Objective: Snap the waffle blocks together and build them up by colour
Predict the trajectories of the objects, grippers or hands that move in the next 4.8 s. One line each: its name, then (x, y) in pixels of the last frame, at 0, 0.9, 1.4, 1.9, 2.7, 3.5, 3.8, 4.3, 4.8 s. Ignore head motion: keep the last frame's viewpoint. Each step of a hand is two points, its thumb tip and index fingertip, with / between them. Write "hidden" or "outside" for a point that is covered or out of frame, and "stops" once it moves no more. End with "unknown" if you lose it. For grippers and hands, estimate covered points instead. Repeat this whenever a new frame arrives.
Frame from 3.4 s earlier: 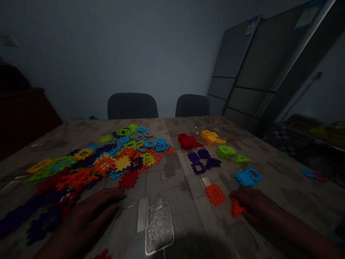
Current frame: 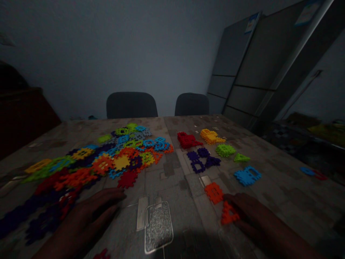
orange triangle waffle block: (229, 214) (227, 215) hidden hidden (218, 213) stops
red square frame waffle block: (102, 255) (102, 255) (102, 255) (102, 255) hidden (106, 243) (107, 238) (98, 246) (107, 242)
red square frame waffle block: hidden hidden outside outside outside (130, 226) stops

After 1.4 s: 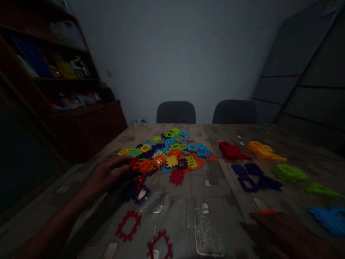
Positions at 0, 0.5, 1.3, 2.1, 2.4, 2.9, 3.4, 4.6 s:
red square frame waffle block: (128, 225) (128, 225) hidden (158, 223) (160, 220) (157, 222) (159, 223) (154, 211)
red square frame waffle block: (160, 247) (160, 249) (159, 253) (181, 218) stops
left hand: (132, 166)/(134, 161) (130, 201)/(140, 191) unknown

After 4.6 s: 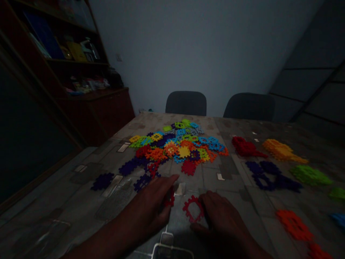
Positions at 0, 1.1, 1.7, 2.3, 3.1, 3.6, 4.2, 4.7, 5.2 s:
red square frame waffle block: (169, 197) (174, 207) (186, 209) (181, 203) (173, 200) stops
red square frame waffle block: (194, 209) (191, 212) (187, 212) (181, 205) (173, 202) stops
solid red square waffle block: (189, 167) (189, 167) (189, 167) (186, 168) (198, 190) (200, 190) (199, 193) stops
left hand: (165, 206)/(180, 178) (172, 217)/(182, 186) (185, 223)/(194, 191) (176, 213)/(186, 191) (163, 182)/(167, 170) (145, 158)/(143, 145) (141, 159)/(144, 146) (142, 162)/(149, 156) (146, 159)/(153, 153)
right hand: (197, 222)/(198, 205) (199, 223)/(197, 211) (207, 219)/(201, 208) (190, 176)/(185, 163) (207, 201)/(191, 186) (211, 199)/(194, 189) (208, 199)/(191, 191) (212, 202)/(194, 196) (204, 177)/(195, 173)

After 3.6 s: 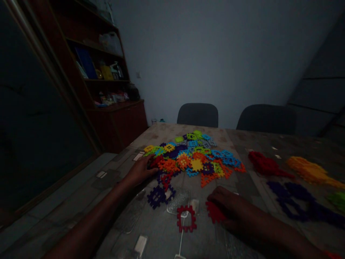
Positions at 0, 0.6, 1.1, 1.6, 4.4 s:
left hand: (158, 168)/(157, 155) (155, 170)/(158, 156) (156, 172)/(162, 167) (160, 170)/(167, 164) (260, 153)/(258, 148)
right hand: (229, 223)/(209, 208) (226, 223)/(206, 210) (231, 227)/(210, 216) (220, 195)/(210, 189) (271, 160)/(269, 157)

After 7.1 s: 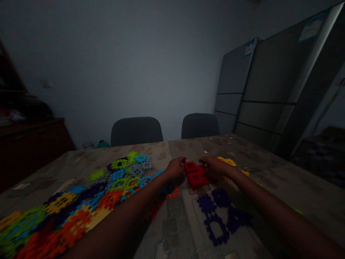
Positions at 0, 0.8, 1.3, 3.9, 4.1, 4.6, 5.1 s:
purple waffle block with small holes: hidden hidden hidden (124, 212) (122, 212) outside outside
solid yellow square waffle block: hidden hidden hidden (103, 220) (103, 220) outside outside
orange triangle waffle block: hidden hidden hidden (123, 238) (123, 238) outside outside

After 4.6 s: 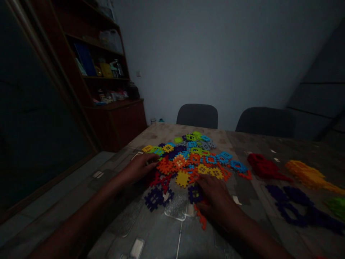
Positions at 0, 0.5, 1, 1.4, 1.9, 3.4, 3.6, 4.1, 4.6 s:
purple window waffle block: (154, 199) (156, 197) (186, 248) (189, 249) (193, 253) (196, 249) stops
purple waffle block with small holes: (196, 194) (191, 192) (219, 227) (220, 237) (216, 239) (197, 245) stops
purple square frame waffle block: (167, 196) (167, 196) (167, 196) (167, 196) (167, 196) (167, 196) (170, 197) (168, 204) (175, 214)
orange triangle waffle block: (201, 216) (191, 212) (193, 207) stops
left hand: (157, 165)/(160, 162) (156, 206)/(165, 180) (186, 251)/(199, 229) (179, 250)/(193, 221) (185, 245)/(196, 224) (160, 201)/(170, 185) (163, 204)/(174, 190) (168, 217)/(177, 191) (151, 185)/(158, 177)
right hand: (201, 205)/(194, 182) (191, 201)/(192, 188) (220, 244)/(220, 224) (230, 251)/(207, 229) (227, 257)/(208, 216) outside/(189, 226) outside/(189, 224) outside/(189, 224) (210, 239)/(199, 226)

